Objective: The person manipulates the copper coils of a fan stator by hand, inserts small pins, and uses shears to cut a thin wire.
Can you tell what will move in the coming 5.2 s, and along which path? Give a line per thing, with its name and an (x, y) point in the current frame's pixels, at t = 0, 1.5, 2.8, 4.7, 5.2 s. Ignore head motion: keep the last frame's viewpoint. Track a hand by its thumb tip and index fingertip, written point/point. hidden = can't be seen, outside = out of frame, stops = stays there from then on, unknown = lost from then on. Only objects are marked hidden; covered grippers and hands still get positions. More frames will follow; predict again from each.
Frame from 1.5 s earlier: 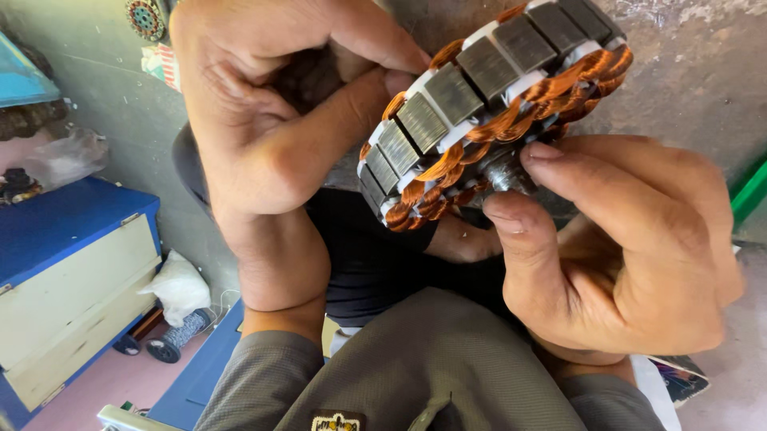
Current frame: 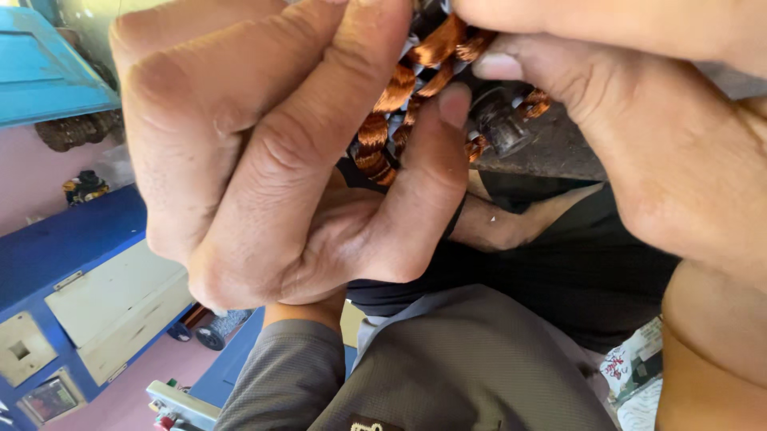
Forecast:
fan stator with copper coils: (449, 84) (467, 75) (542, 94) hidden hidden
left hand: (415, 105)/outside (377, 50)/(357, 41) (474, 150)/(431, 61) unknown
right hand: (471, 184)/(480, 83) (476, 125)/outside (727, 138)/(607, 149) unknown

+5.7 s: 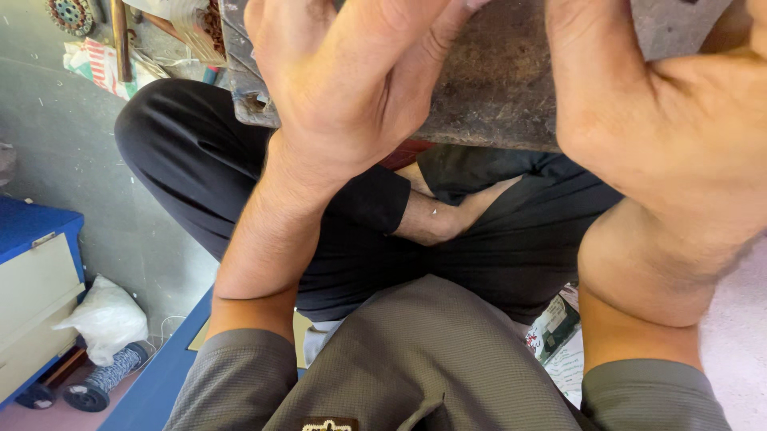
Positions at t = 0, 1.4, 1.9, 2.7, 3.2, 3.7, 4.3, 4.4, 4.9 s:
fan stator with copper coils: hidden (466, 8) (460, 9) (451, 9) outside outside (542, 7) (543, 7) (545, 25)
left hand: (445, 10)/outside (414, 8)/outside unknown

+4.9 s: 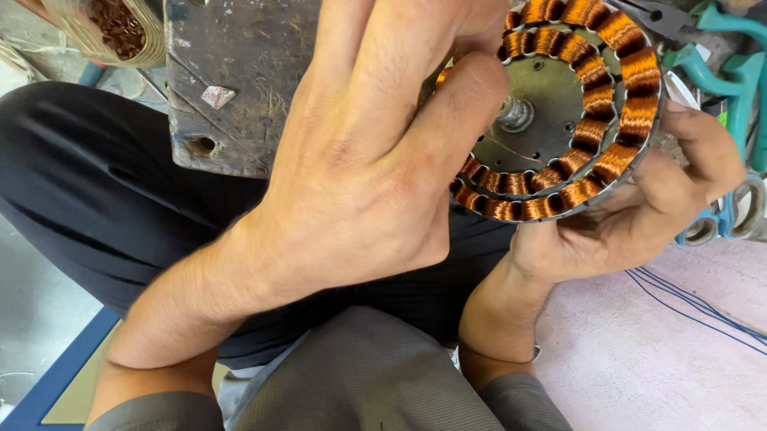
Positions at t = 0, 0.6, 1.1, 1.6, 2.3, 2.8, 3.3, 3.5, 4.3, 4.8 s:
fan stator with copper coils: (545, 110) (550, 104) (552, 103) (553, 95) (558, 74) (550, 102) (545, 109) (538, 110) (544, 119) (550, 105)
left hand: (476, 152)/(510, 65) (371, 107)/(350, 20) (491, 206)/(530, 110) (487, 194)/(535, 135) (530, 143)/(610, 128) (508, 182)/(546, 138) (496, 184)/(539, 158) (491, 177)/(533, 153) (509, 193)/(553, 152) (522, 200)/(568, 149)
right hand: (531, 149)/(613, 144) (537, 159)/(641, 155) (575, 192)/(662, 174) (589, 121)/(573, 133) (562, 81)/(522, 108) (587, 148)/(639, 161) (596, 155)/(662, 165) (589, 164)/(637, 168) (559, 166)/(626, 178) (577, 144)/(637, 154)

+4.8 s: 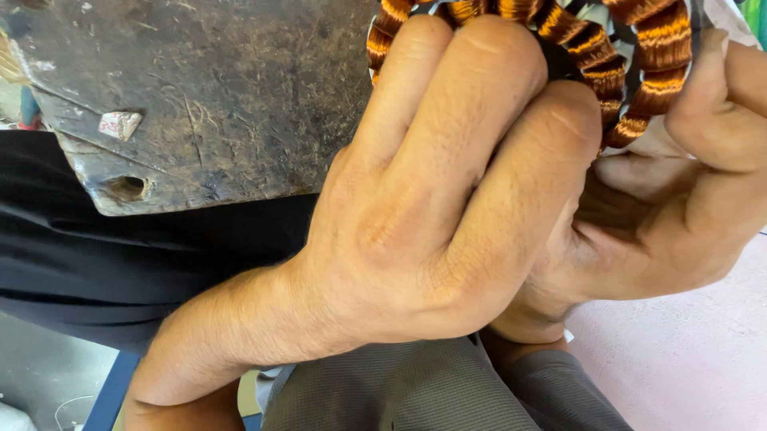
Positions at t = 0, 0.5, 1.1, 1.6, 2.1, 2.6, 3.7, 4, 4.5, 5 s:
fan stator with copper coils: (545, 42) (535, 47) (563, 46) (531, 47) (571, 58) hidden hidden (679, 43) (490, 44) (443, 68)
left hand: (530, 179)/(583, 105) (544, 190)/(602, 107) (559, 197)/(624, 100) (575, 211)/(648, 106) (606, 207)/(660, 73) (712, 191)/(705, 36) (601, 138)/(594, 110) (651, 196)/(633, 169) unknown
right hand: (592, 90)/(679, 81) (599, 102)/(675, 96) (592, 102)/(665, 96) (602, 111)/(663, 109) (605, 151)/(661, 149) (562, 194)/(617, 196) (609, 214)/(653, 221) (581, 280)/(625, 296) (653, 198)/(726, 146) unknown

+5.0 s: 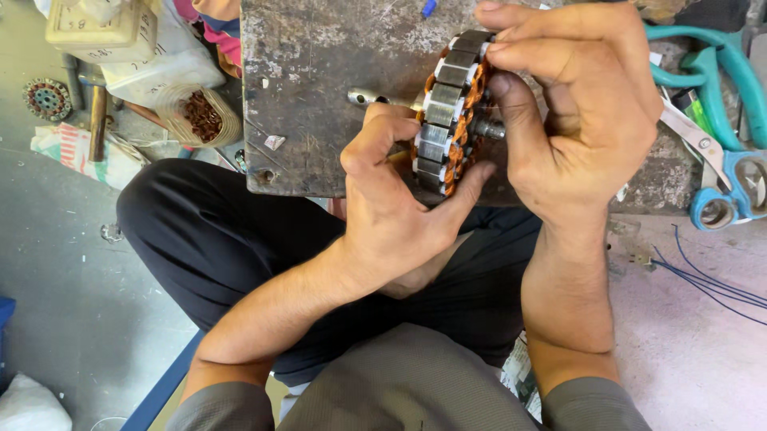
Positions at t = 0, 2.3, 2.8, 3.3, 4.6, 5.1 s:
fan stator with copper coils: (453, 117) (530, 73) (520, 81) (478, 118) stops
left hand: (489, 170)/(398, 127) (524, 148)/(488, 40) (504, 145)/(476, 55) (528, 311)/(533, 301) (451, 262)/(449, 259) (450, 250)/(454, 248)

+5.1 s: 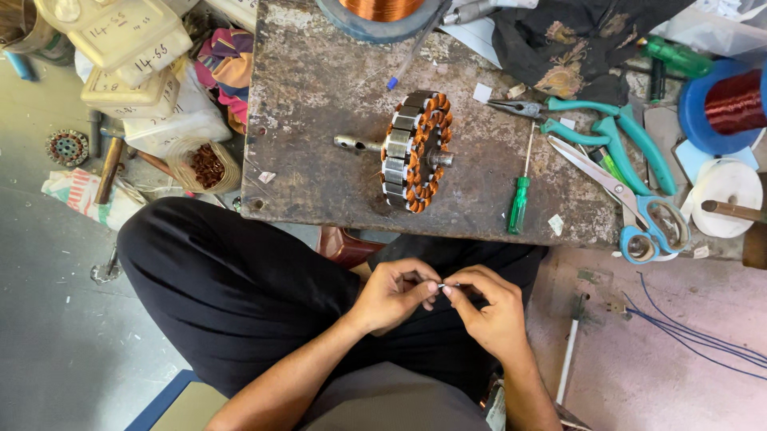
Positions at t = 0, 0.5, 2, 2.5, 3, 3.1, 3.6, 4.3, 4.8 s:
blue-handled scissors: (620, 192) (620, 192) (530, 311) (479, 290) (479, 285) (479, 283) (511, 272) (492, 273) (493, 275)
short thin white sleeve: (440, 285) (449, 294) (526, 275) (515, 273) (521, 267) (520, 265) (523, 234) (527, 187) (527, 187)
left hand: (435, 286)/(439, 284) (436, 297)/(441, 293) (494, 273)/(488, 274) (486, 267)/(482, 270) (491, 263)/(486, 265) (492, 260)/(487, 262) (502, 185)/(522, 160) (530, 244)/(533, 233) (517, 246)/(525, 240)
right hand: (449, 286)/(451, 280) (451, 294)/(452, 288) (517, 377)/(528, 317) (465, 356)/(471, 314) (460, 348)/(472, 309) (462, 343)/(472, 310) (485, 322)/(490, 296) (475, 326)/(492, 294) (476, 330)/(489, 300)

